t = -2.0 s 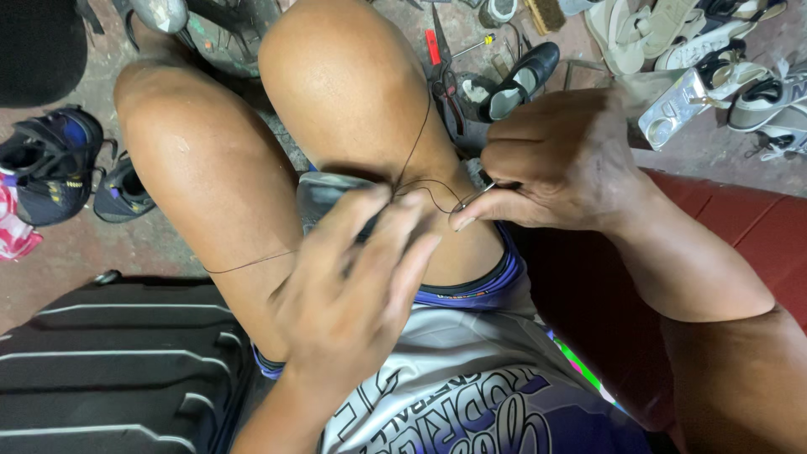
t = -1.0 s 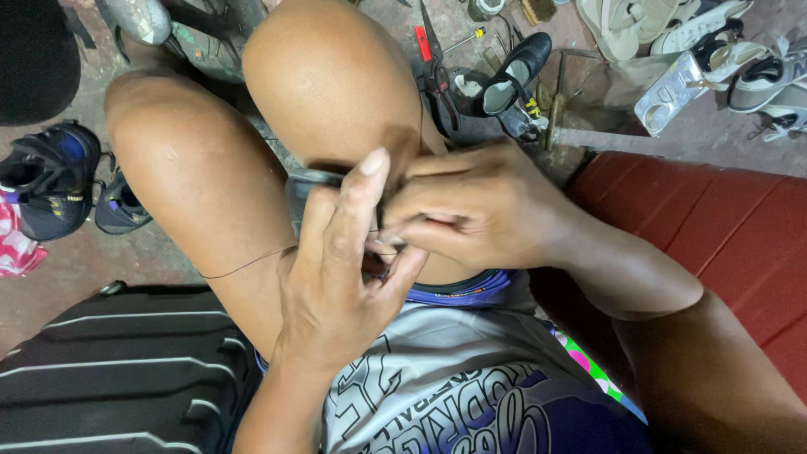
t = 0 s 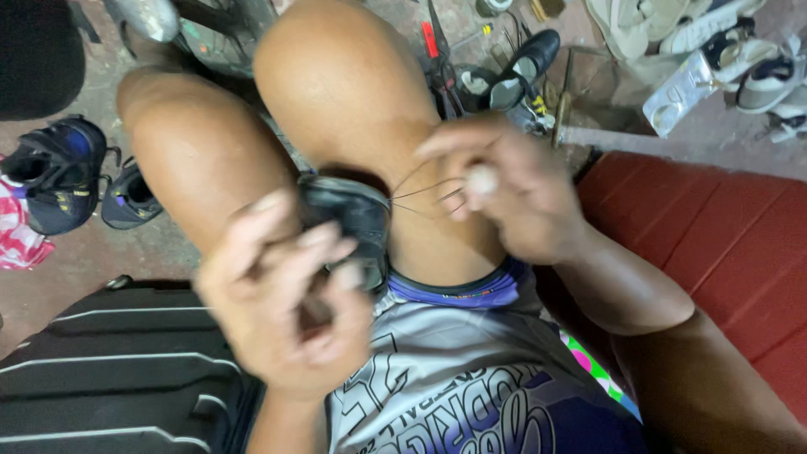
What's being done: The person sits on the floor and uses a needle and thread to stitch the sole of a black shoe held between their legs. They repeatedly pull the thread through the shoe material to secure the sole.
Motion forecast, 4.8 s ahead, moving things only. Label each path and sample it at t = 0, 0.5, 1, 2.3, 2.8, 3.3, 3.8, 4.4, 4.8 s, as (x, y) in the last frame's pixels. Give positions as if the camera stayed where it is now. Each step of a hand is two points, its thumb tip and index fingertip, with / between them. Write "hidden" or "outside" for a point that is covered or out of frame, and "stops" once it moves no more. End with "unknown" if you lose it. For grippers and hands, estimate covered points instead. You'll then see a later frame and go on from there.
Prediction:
black strap shoe: (351, 221) (327, 246) (320, 245) (331, 227) (339, 236) (352, 220) (358, 219) (352, 213) (346, 204)
wooden-handled stitching awl: (575, 78) (397, 197) (391, 192) (359, 196) (373, 193) (382, 183) (472, 173) (441, 198) (396, 188)
black thread: (422, 192) (291, 285) (275, 279) (240, 273) (302, 268) (251, 271) stops
left hand: (345, 252)/(312, 217) (253, 309)/(253, 361) (235, 292)/(209, 294) (325, 262)/(314, 279) (282, 290)/(275, 284) (333, 258)/(268, 195) (347, 209)/(294, 151) (335, 209)/(303, 150) (337, 196)/(301, 146)
right hand: (464, 191)/(430, 150) (349, 242)/(335, 180) (347, 243)/(330, 168) (334, 237)/(328, 173) (352, 233)/(352, 178) (358, 239)/(350, 164) (434, 166)/(407, 148) (406, 198)/(371, 183) (414, 189)/(370, 171)

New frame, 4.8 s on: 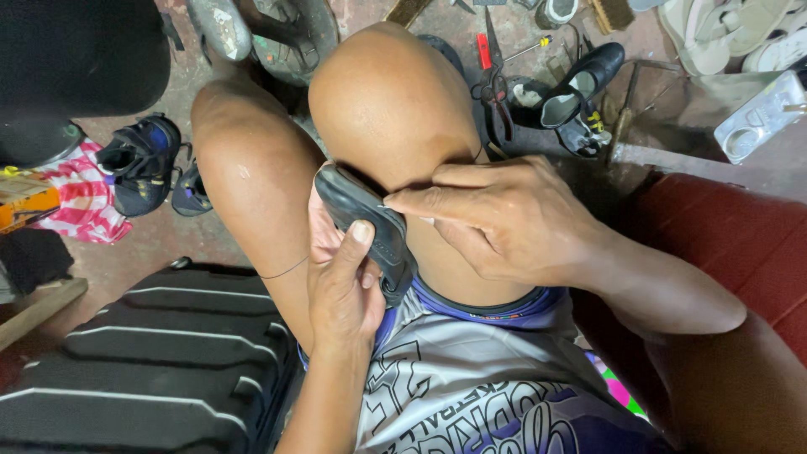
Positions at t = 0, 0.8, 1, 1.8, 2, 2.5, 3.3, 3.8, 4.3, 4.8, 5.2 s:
black strap shoe: (373, 227) (335, 222) (345, 237) (381, 246) (384, 252) (391, 233) (377, 245) (382, 258) (377, 255) (358, 267) (358, 267)
wooden-handled stitching awl: (422, 216) hidden hidden (502, 197) (510, 209) (458, 227) (426, 235) (441, 222) (456, 209) (471, 196) (494, 206)
black thread: (285, 271) (285, 271) (285, 271) (221, 315) (267, 301) (296, 285) (301, 290) (305, 297) (292, 295) (448, 197) (438, 201)
left hand: (365, 218)/(336, 164) (365, 217)/(329, 168) (358, 232)/(327, 176) (189, 396)/(213, 382) (335, 287)/(358, 278) (400, 242)/(420, 242) (398, 257)/(421, 248) (411, 266)/(433, 255) (400, 270)/(414, 266) (328, 304)/(329, 285) (377, 302)/(346, 288)
right hand: (440, 217)/(398, 198) (407, 215)/(384, 191) (398, 199)/(421, 197) (485, 211)/(466, 196) (493, 221)/(475, 212) (479, 230)/(456, 222) (495, 244)/(454, 237) (456, 263)/(449, 259) (470, 262)/(442, 257) (440, 224)/(517, 185) (480, 234)/(535, 192)

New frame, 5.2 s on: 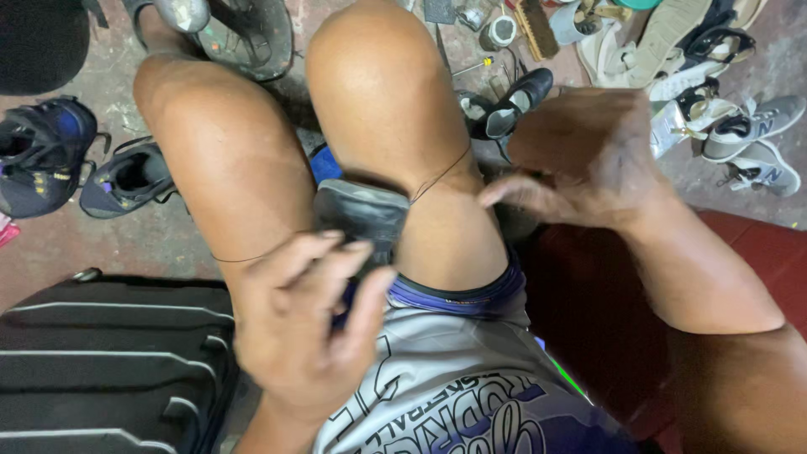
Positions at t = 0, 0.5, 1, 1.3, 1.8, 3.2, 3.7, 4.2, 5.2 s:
black strap shoe: (363, 224) (351, 192) (348, 237) (349, 240) (332, 224) (346, 222) (338, 216) (346, 227) (346, 227)
wooden-handled stitching awl: (497, 181) (527, 193) (559, 207) (588, 223) hidden (417, 191) (413, 189) (455, 198) (471, 174)
black thread: (441, 174) (452, 210) (261, 275) (261, 274) (460, 211) (278, 263) (268, 250) (410, 190) (404, 195)
left hand: (382, 268)/(355, 247) (430, 224)/(423, 209) (441, 302)/(450, 235) (481, 263)/(469, 192) (475, 257)/(414, 184) (163, 320)/(168, 367) (219, 270)/(191, 257) (314, 243)/(294, 271) (316, 252)/(302, 264)
right hand: (484, 206)/(533, 172) (461, 281)/(458, 204) (524, 235)/(533, 221) (533, 244)/(537, 223) (667, 20)/(688, 11) (366, 221)/(363, 172) (362, 220)/(360, 152) (417, 259)/(413, 137) (418, 196)/(429, 197)

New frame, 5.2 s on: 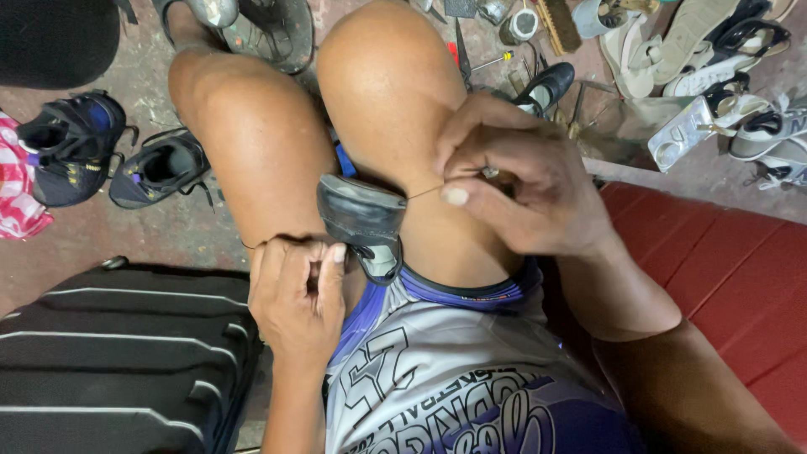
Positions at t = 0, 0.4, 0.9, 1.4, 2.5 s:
black strap shoe: (364, 224) (352, 191) (367, 217) (383, 195) (373, 223)
wooden-handled stitching awl: (492, 173) hidden hidden hidden (455, 215)
black thread: (425, 192) (444, 142) (297, 236) (432, 166) (448, 140)
left hand: (338, 244)/(324, 255) (352, 255)/(333, 282) (256, 247)/(245, 244) (418, 199)/(339, 107) (412, 223)/(345, 114)
right hand: (441, 192)/(450, 194) (335, 236)/(362, 225) (429, 157)/(426, 166) (486, 165)/(464, 147) (429, 213)/(393, 187)

